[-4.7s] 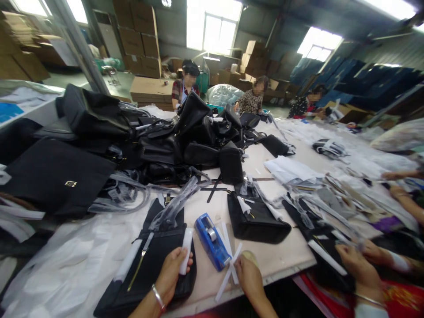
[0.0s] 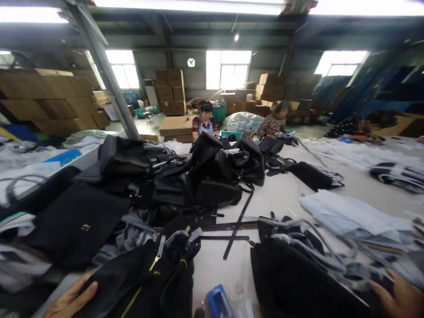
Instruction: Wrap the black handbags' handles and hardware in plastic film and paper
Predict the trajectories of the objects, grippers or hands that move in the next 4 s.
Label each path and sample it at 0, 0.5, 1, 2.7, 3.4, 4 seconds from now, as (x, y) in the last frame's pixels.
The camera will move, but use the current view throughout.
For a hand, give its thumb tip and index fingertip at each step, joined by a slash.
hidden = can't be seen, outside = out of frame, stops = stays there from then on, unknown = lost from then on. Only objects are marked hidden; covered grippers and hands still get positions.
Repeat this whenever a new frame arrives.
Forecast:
black backpack with gold zipper: (196, 273) outside outside (135, 284) (126, 285) (127, 291)

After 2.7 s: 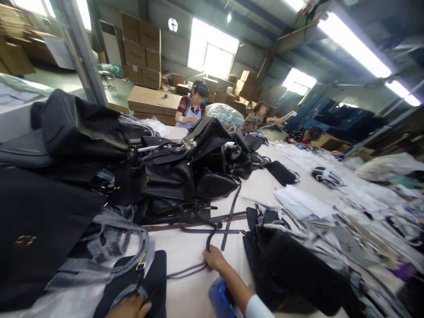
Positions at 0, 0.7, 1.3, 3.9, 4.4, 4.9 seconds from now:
black backpack with gold zipper: (136, 290) (133, 297) (132, 301) outside hidden hidden
right hand: (205, 253)/(204, 254) (196, 265)/(196, 257) (187, 268)/(183, 266) outside outside unknown

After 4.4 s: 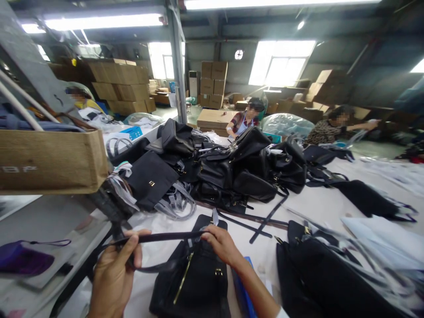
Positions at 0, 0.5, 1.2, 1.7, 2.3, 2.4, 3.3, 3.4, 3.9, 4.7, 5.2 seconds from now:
black backpack with gold zipper: (193, 274) (201, 254) (187, 260) (170, 248) (187, 257) (193, 258) (193, 258) (193, 258) (193, 258) (193, 258) (187, 269)
translucent white paper sleeve: hidden hidden hidden hidden hidden (152, 235) (160, 238) (153, 250) (150, 258) (151, 276) (140, 255)
right hand: (205, 235)/(204, 242) (181, 269)/(182, 233) (221, 250)/(212, 248) (159, 289)/(153, 278) (198, 253)/(193, 242) (188, 250)/(187, 239) (159, 242)/(162, 246) (155, 249)/(158, 255) (161, 245)/(162, 246) (163, 276)/(163, 272) (184, 247)/(183, 246)

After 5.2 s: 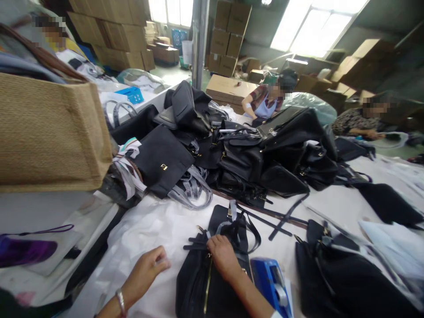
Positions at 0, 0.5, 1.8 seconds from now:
black backpack with gold zipper: (213, 274) (210, 266) (221, 275)
translucent white paper sleeve: (162, 263) (169, 256) (184, 267)
left hand: (169, 261)/(162, 266) (176, 257)/(173, 260) (187, 268)/(186, 274)
right hand: (209, 249)/(208, 249) (218, 245)/(213, 245) (234, 268)/(227, 267)

